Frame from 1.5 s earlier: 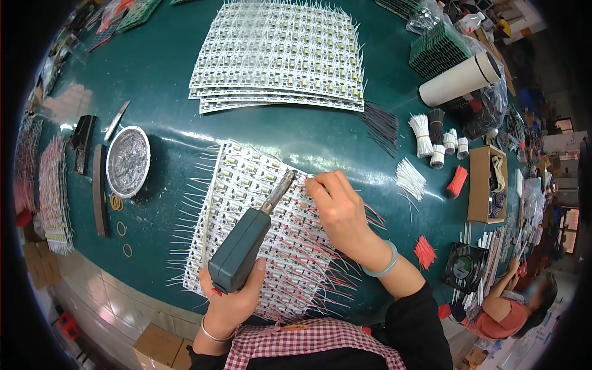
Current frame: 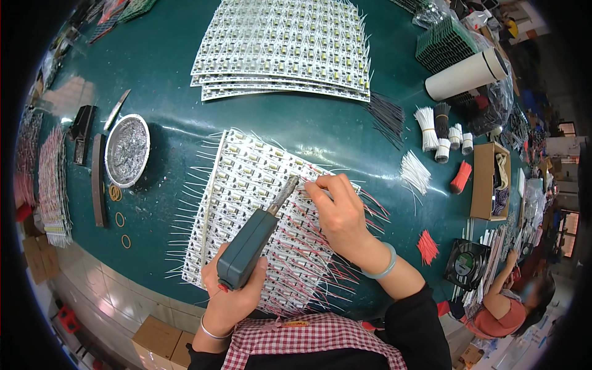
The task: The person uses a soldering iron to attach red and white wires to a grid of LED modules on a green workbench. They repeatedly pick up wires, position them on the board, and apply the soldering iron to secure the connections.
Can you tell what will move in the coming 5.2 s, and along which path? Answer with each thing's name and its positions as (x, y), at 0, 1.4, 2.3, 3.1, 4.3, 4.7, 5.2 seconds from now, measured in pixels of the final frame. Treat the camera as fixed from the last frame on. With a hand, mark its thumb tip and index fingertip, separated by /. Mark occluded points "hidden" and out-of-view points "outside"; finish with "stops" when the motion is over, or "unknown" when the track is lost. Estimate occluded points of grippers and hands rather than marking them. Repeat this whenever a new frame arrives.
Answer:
dark green soldering gun: (252, 240) (235, 251) (248, 253) (237, 261) (239, 268) (232, 270) (234, 275)
left hand: (262, 261)/(254, 250) (253, 271)/(242, 261) (258, 271)/(250, 263) (251, 280)/(241, 270) (251, 284)/(244, 275) (248, 287)/(239, 279) (245, 291)/(235, 283)
right hand: (320, 203)/(311, 183) (324, 203)/(320, 185) (314, 211)/(307, 195) (309, 223)/(303, 208) (310, 225)/(300, 209) (317, 230)/(308, 214) (308, 235)/(296, 221)

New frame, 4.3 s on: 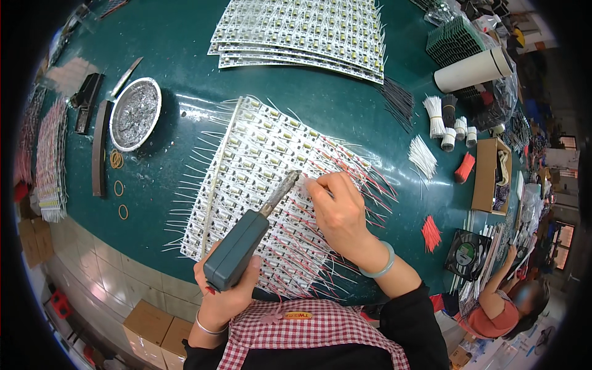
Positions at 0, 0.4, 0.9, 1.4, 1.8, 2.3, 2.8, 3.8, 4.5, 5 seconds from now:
dark green soldering gun: (243, 240) (236, 243) (237, 249) (244, 248) (239, 252) (231, 252) (236, 259) (238, 261) (242, 260) (236, 263)
left hand: (256, 259)/(248, 249) (252, 262)/(242, 253) (248, 267)/(238, 258) (253, 268)/(245, 256) (252, 269)/(243, 259) (247, 273)/(238, 264) (248, 278)/(239, 266) stops
right hand: (318, 200)/(310, 182) (327, 205)/(320, 186) (316, 211)/(306, 194) (316, 209)/(306, 193) (315, 209)/(305, 192) (317, 217)/(308, 200) (310, 218)/(301, 203) stops

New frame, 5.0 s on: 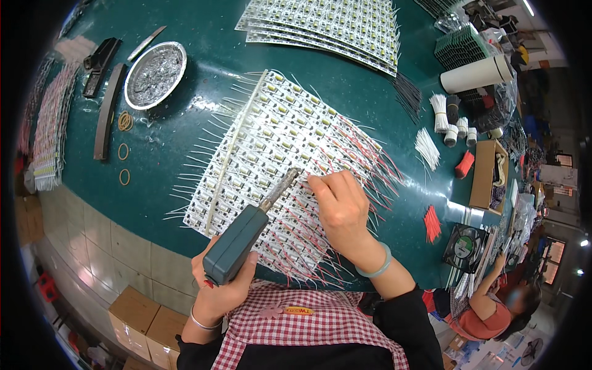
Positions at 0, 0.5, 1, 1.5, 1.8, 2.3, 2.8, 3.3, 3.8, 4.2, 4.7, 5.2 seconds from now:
dark green soldering gun: (242, 236) (249, 233) (246, 235) (239, 236) (237, 241) (240, 244) (238, 246) (231, 248) (234, 255) (237, 254) (229, 257) (225, 260)
left hand: (252, 255)/(246, 242) (257, 253)/(251, 239) (256, 252)/(249, 239) (252, 256)/(242, 243) (249, 260)/(242, 245) (250, 261)/(243, 250) (248, 262)/(243, 250) (244, 265)/(237, 255) (243, 271)/(237, 260) (244, 270)/(238, 261) (241, 273)/(234, 260) (237, 276)/(230, 263)
right hand: (318, 193)/(314, 178) (319, 194)/(314, 179) (319, 194)/(314, 179) (318, 192)/(315, 178) (316, 205)/(311, 188) (314, 203)/(307, 189) (312, 203)/(308, 189) (313, 206)/(308, 192) (308, 214)/(300, 203) (307, 214)/(301, 201) (306, 213)/(301, 201) (302, 220)/(298, 211)

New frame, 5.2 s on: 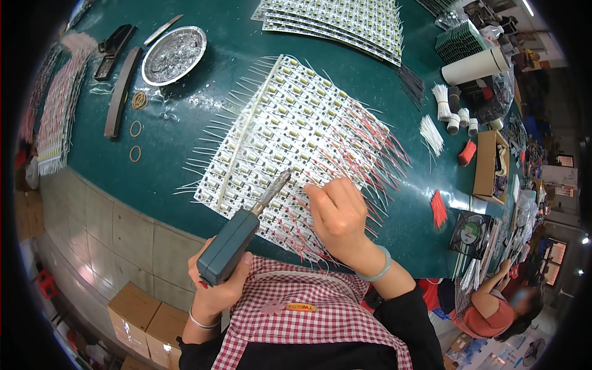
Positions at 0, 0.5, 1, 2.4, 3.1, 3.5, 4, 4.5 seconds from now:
dark green soldering gun: (235, 239) (238, 244) (239, 244) (227, 251) (235, 254) (228, 256) (217, 256) (220, 262)
left hand: (246, 256)/(240, 241) (248, 260)/(242, 248) (248, 260)/(243, 249) (240, 264)/(233, 251) (243, 269)/(237, 261) (239, 270)/(233, 258) (233, 271)/(224, 262) (235, 276)/(226, 266)
right hand: (314, 198)/(311, 188) (313, 202)/(305, 191) (312, 199)/(308, 192) (310, 216)/(306, 209) (304, 208)/(300, 200) (305, 208)/(300, 199) (337, 231)/(333, 223) (294, 218)/(296, 218)

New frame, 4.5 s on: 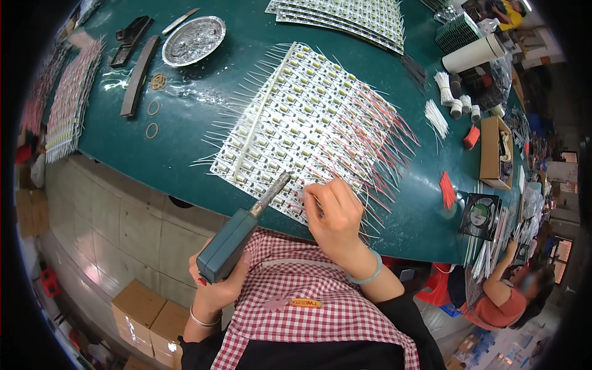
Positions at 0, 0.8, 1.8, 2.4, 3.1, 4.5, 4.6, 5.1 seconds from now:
dark green soldering gun: (233, 239) (243, 239) (226, 247) (236, 250) (225, 251) (216, 239) (216, 242) (224, 254)
left hand: (248, 254)/(239, 242) (251, 255)/(246, 245) (241, 262)/(233, 252) (247, 266)/(239, 254) (240, 265)/(232, 255) (234, 258)/(224, 244) (235, 261)/(226, 247) (240, 269)/(233, 261)
right hand: (309, 193)/(312, 191) (309, 192)/(311, 190) (308, 215)/(308, 209) (300, 199)/(303, 198) (300, 199)/(303, 199) (416, 139)/(416, 139) (369, 170)/(370, 166) (302, 204)/(304, 202)

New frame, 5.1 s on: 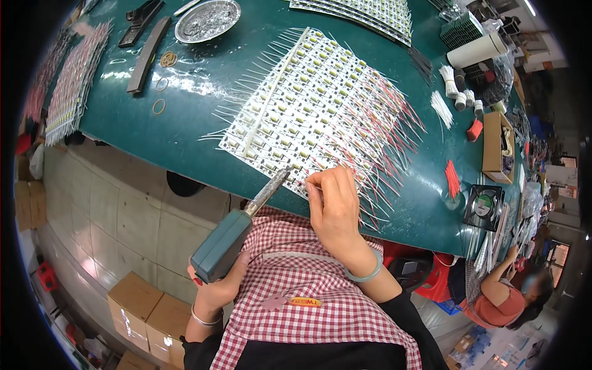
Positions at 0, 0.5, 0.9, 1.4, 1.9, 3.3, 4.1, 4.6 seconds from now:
dark green soldering gun: (228, 239) (236, 242) (238, 242) (232, 240) (237, 234) (201, 219) (127, 81) (165, 104)
left hand: (244, 255)/(237, 246) (248, 258)/(240, 246) (248, 258)/(241, 247) (245, 255)/(238, 244) (251, 250)/(243, 238) (216, 236)/(205, 219) (153, 97)/(145, 89) (190, 125)/(175, 114)
right hand: (311, 186)/(314, 183) (306, 188)/(310, 185) (306, 188)/(309, 185) (306, 188)/(310, 185) (313, 180)/(319, 178) (308, 177)/(316, 175) (437, 138)/(440, 139) (406, 70)/(408, 65)

